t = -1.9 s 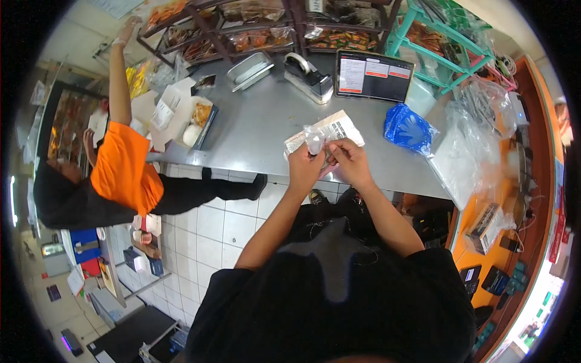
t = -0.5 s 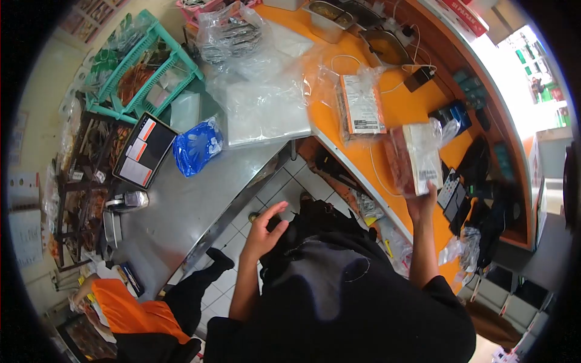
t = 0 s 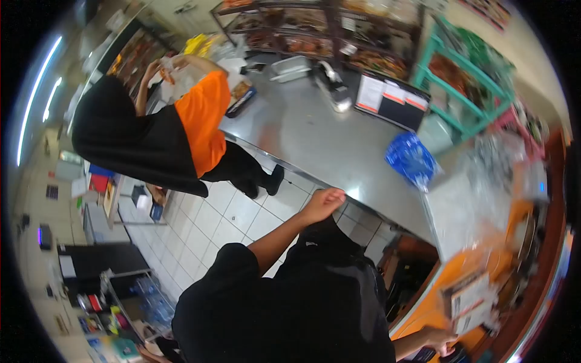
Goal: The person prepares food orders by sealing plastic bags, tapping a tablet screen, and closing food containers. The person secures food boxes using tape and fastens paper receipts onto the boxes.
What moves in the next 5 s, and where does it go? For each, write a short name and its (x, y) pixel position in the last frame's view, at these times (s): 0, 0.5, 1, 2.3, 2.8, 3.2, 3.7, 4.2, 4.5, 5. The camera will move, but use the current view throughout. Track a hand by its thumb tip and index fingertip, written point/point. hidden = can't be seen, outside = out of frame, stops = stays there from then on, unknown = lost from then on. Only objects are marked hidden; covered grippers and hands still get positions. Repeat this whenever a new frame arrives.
orange Mang Katsu food box: (239, 95) (238, 92) (270, 111) (285, 113) stops
white paper receipt: hidden (211, 76) (256, 86) (333, 146) stops
wrapped black plastic spoon: hidden hidden hidden hidden hidden hidden hidden hidden (529, 185) (283, 90)
left hand: (341, 199)/(342, 194) (220, 103)/(218, 109) (247, 117)/(249, 118) (329, 162)/(327, 130) (329, 162)/(326, 132) (328, 163)/(326, 131) (329, 154)/(323, 125) (336, 153)/(327, 122) (330, 156)/(324, 126) (325, 155)/(318, 125)
right hand: (464, 332)/(460, 336) (358, 115)/(359, 110) (266, 92)/(276, 82) (343, 142)/(346, 143) (335, 152)/(338, 152) (340, 151)/(342, 152) (360, 149)/(366, 136) (507, 200)/(515, 197) (523, 196)/(529, 201) (294, 94)/(290, 81)

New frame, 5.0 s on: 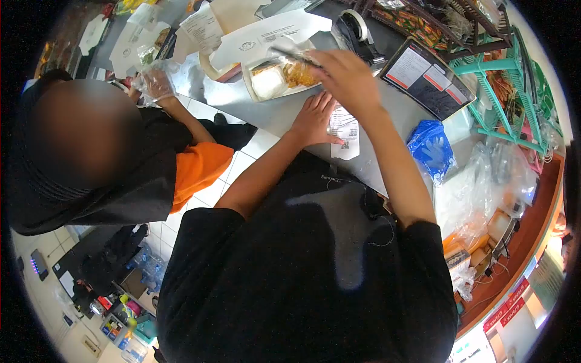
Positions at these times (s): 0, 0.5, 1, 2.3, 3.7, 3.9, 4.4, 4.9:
wrapped black plastic spoon: (296, 57) (287, 69) (282, 70) (276, 90) hidden hidden hidden hidden
left hand: (343, 141)/(336, 99) (264, 100)/(254, 94) (245, 84)/(247, 83) (234, 56)/(237, 47) (248, 94)/(240, 91) (248, 94)/(240, 93) (251, 98)/(245, 89) (258, 116)/(263, 90)
right hand: (321, 72)/(318, 52) (356, 104)/(356, 98) (312, 82)/(308, 77) (299, 43)/(289, 34) (312, 78)/(316, 72) (311, 74)/(319, 70) (309, 86)/(317, 68) (315, 106)/(301, 87)

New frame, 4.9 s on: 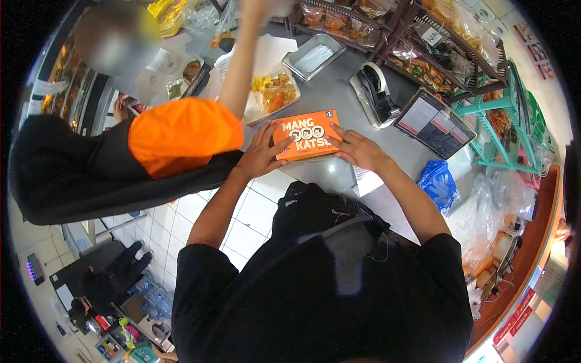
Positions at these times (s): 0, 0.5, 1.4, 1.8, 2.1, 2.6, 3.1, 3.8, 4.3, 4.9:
orange Mang Katsu food box: (307, 135) (307, 131) (312, 126) (312, 126) (312, 126) (312, 126) (318, 129) (336, 142) (336, 140) (332, 114)
white paper receipt: (366, 177) (366, 177) (366, 177) (366, 177) (366, 177) (366, 177) (365, 176) (337, 137) (336, 139) (325, 117)
red food box: (268, 94) (268, 94) (268, 94) (268, 94) (268, 94) (268, 94) (268, 94) (268, 94) (268, 94) (253, 97)
left hand: (286, 162)/(292, 138) (309, 159)/(320, 148) (317, 153)/(323, 144) (317, 154)/(326, 139) (318, 153)/(328, 137) (316, 153)/(328, 138) (317, 154)/(309, 114) (321, 157)/(316, 146) (323, 162)/(312, 149) (220, 105)/(222, 103)
right hand: (339, 155)/(328, 137) (340, 156)/(331, 140) (392, 128)/(388, 127) (345, 147)/(351, 123) (329, 146)/(344, 119) (330, 147)/(329, 118) (365, 182)/(370, 166) (348, 154)/(363, 133) (341, 170)/(354, 147) (337, 138)/(327, 102)

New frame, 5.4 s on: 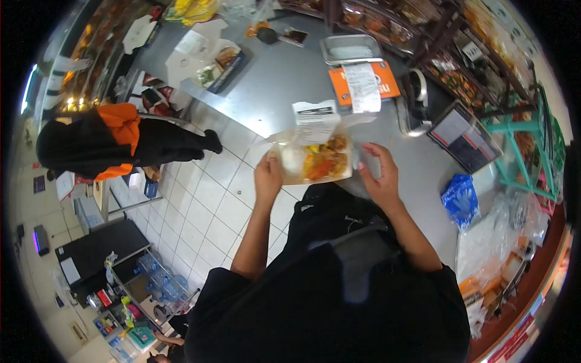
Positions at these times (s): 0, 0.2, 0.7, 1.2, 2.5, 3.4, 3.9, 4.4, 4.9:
red food box: (314, 157) (355, 164) (379, 155) (379, 155) (379, 155) (384, 156) (378, 151) (365, 168) (362, 168)
white paper receipt: (316, 121) (373, 133) (414, 196) (417, 184) stops
left hand: (274, 153)/(277, 150) (327, 152)/(331, 148) (362, 200)/(362, 194) (406, 213)/(417, 177) (408, 215)/(418, 177) (345, 132)/(334, 120) (352, 134)/(352, 123) (349, 129)/(360, 120) (363, 132)/(369, 126)
right hand: (359, 166)/(371, 141) (376, 158)/(396, 145) (421, 197)/(428, 193) (423, 198)/(425, 196) (417, 201)/(419, 202) (434, 131)/(439, 118) (403, 139)/(399, 130) (407, 151)/(403, 138) (397, 148)/(397, 143)

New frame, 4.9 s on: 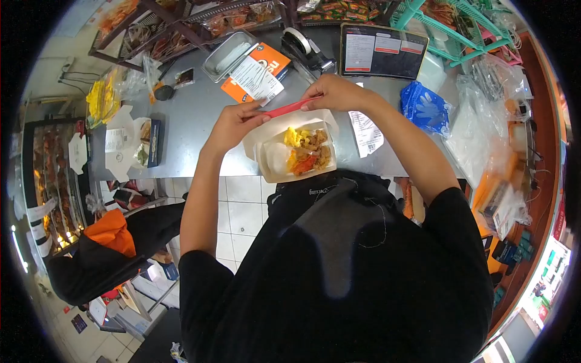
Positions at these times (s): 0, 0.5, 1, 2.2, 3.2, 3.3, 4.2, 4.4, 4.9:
red food box: (295, 148) (299, 152) (295, 146) (298, 148) (303, 129) stops
left hand: (266, 119)/(269, 110) (263, 188)/(272, 165) (269, 157)/(263, 151) (282, 180)/(284, 153) (304, 151)/(306, 142) (303, 150)/(306, 141) (302, 153)/(307, 138) (300, 152)/(305, 136) (333, 147)/(324, 127)
right hand: (305, 109)/(306, 104) (348, 158)/(337, 148) (322, 134)/(326, 124) (328, 161)/(317, 142) (337, 68)/(335, 69) (334, 83)/(335, 85) (312, 148)/(315, 118) (315, 141)/(317, 112) (370, 118)/(372, 108)

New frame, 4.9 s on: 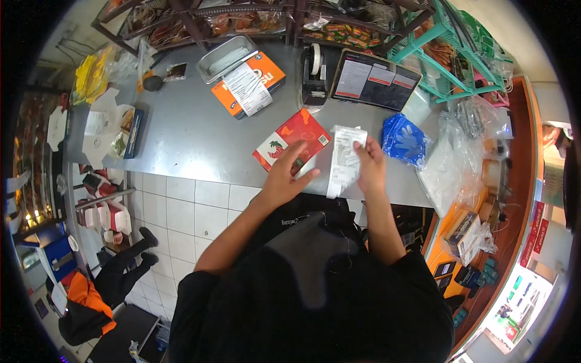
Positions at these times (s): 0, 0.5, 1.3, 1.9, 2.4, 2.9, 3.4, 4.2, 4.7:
white paper receipt: (346, 160) (287, 152) (290, 148) (285, 151) stops
left hand: (315, 169)/(309, 149) (274, 167)/(263, 146) (306, 154)/(319, 138) (301, 155)/(316, 142) (300, 159)/(314, 146) (302, 158)/(313, 146) (230, 144)/(249, 139) (258, 232)/(263, 226) (249, 288)/(249, 281)
right hand: (353, 144)/(356, 134) (310, 136)/(314, 137) (319, 87)/(313, 90) (325, 126)/(320, 111) (312, 130)/(315, 125) (315, 131)/(318, 139) (355, 108)/(368, 87) (363, 120)/(370, 108) (350, 117)/(362, 100)

